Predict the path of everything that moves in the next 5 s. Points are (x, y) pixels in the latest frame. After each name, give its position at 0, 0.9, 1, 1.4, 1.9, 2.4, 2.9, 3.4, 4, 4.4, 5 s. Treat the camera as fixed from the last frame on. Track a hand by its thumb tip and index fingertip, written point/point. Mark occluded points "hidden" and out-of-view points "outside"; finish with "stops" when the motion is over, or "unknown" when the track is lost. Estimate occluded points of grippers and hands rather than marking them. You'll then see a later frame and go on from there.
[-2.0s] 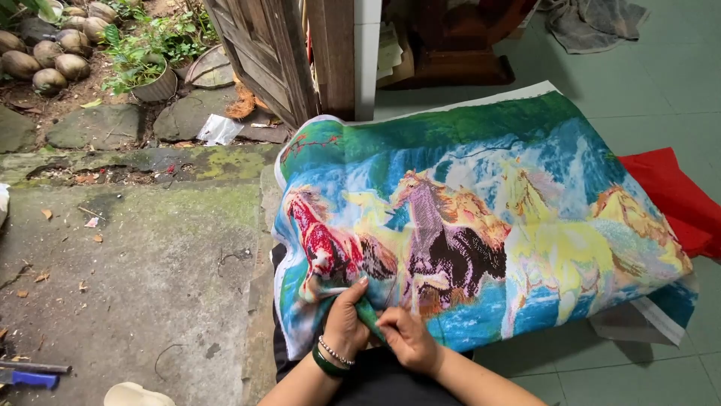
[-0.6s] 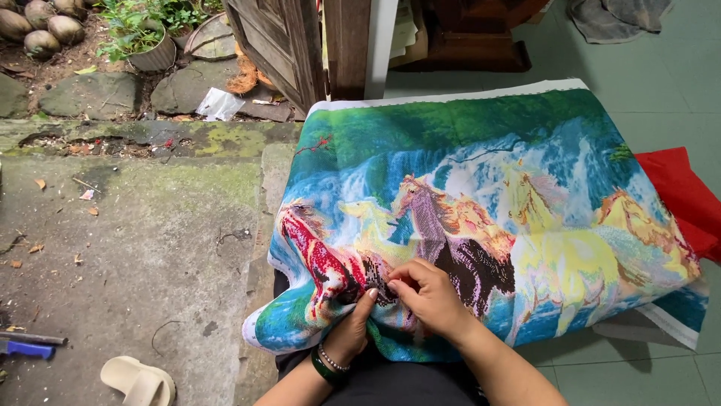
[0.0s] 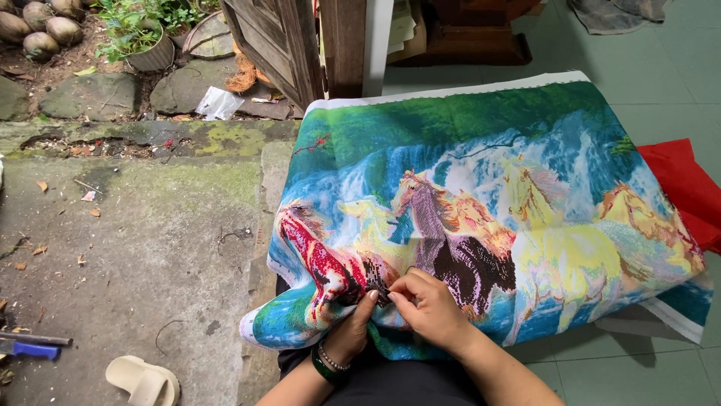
left hand: (372, 294)/(387, 285) (372, 295)/(388, 287) (373, 294)/(388, 285) (372, 293)/(382, 278) stops

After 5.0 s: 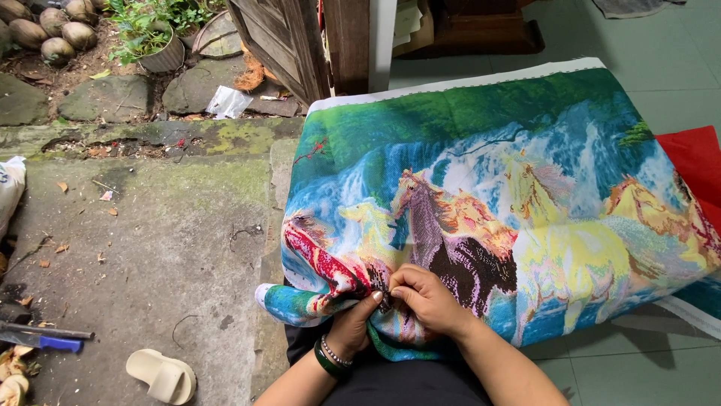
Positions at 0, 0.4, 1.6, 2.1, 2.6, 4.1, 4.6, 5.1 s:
needle with dark thread: (388, 290) (387, 291) hidden (423, 284) (452, 350) (386, 288) stops
right hand: (397, 293)/(392, 295) (396, 292)/(393, 294) (383, 296)/(372, 286) (464, 284)/(470, 279) (491, 353)/(490, 354) (394, 293)/(387, 288) stops

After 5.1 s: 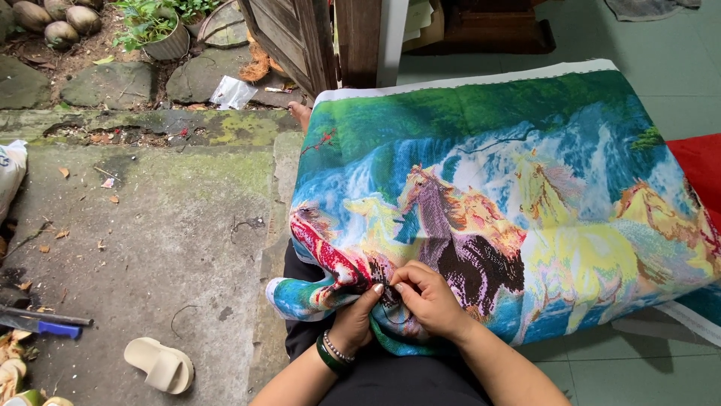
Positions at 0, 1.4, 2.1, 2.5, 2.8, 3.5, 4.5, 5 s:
needle with dark thread: (390, 284) hidden (410, 304) (393, 284) (391, 284) (389, 283) (388, 283) (415, 299)
left hand: (378, 290)/(383, 272) (379, 298)/(395, 290) (380, 289)/(390, 274) (380, 290)/(385, 271) (379, 288)/(384, 271) (377, 289)/(382, 271) (377, 289)/(383, 273) (381, 295)/(390, 281)
right hand: (400, 287)/(392, 287) (389, 307)/(387, 302) (428, 319)/(414, 307) (400, 289)/(396, 282) (400, 290)/(395, 286) (397, 286)/(392, 285) (394, 282)/(389, 283) (378, 287)/(373, 284)

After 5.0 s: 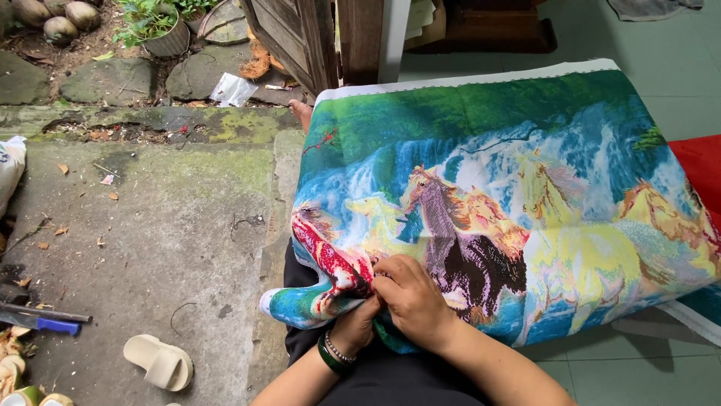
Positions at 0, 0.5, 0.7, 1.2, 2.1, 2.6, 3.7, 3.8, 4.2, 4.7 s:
needle with dark thread: (416, 299) (463, 329) (435, 311) (393, 284) (389, 282) (391, 283) (413, 295) (453, 295) (437, 336) (395, 282)
left hand: (382, 295)/(390, 281) (381, 288)/(384, 267) (381, 287)/(384, 267) (380, 289)/(385, 271) (379, 290)/(385, 275) (381, 293)/(386, 278) (388, 292)/(393, 274) stops
right hand: (379, 287)/(374, 284) (498, 349)/(511, 351) outside/(469, 400) (401, 290)/(397, 286) (398, 284)/(392, 285) (399, 285)/(393, 286) (441, 293)/(446, 284) (489, 300)/(504, 294) (450, 333)/(444, 331) (403, 285)/(398, 281)

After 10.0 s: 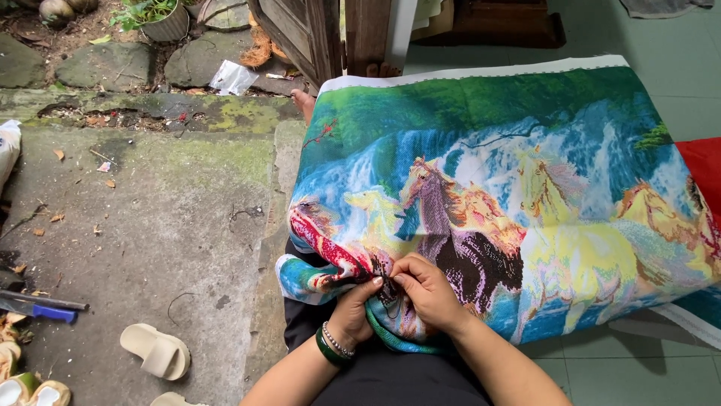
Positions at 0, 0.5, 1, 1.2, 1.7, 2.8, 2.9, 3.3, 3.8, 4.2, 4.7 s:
needle with dark thread: (390, 276) (390, 270) (396, 280) (399, 285) (476, 293) (392, 277) (392, 277) (389, 276) (390, 278) (390, 277) hidden
right hand: (397, 278)/(391, 279) (397, 275)/(393, 265) (384, 279)/(380, 278) (414, 271)/(413, 268) (516, 304)/(525, 281) (399, 284)/(393, 278) (400, 283)/(393, 277) (396, 278)/(391, 277) (398, 278)/(391, 278) (397, 278)/(392, 279) (386, 276)/(380, 275)

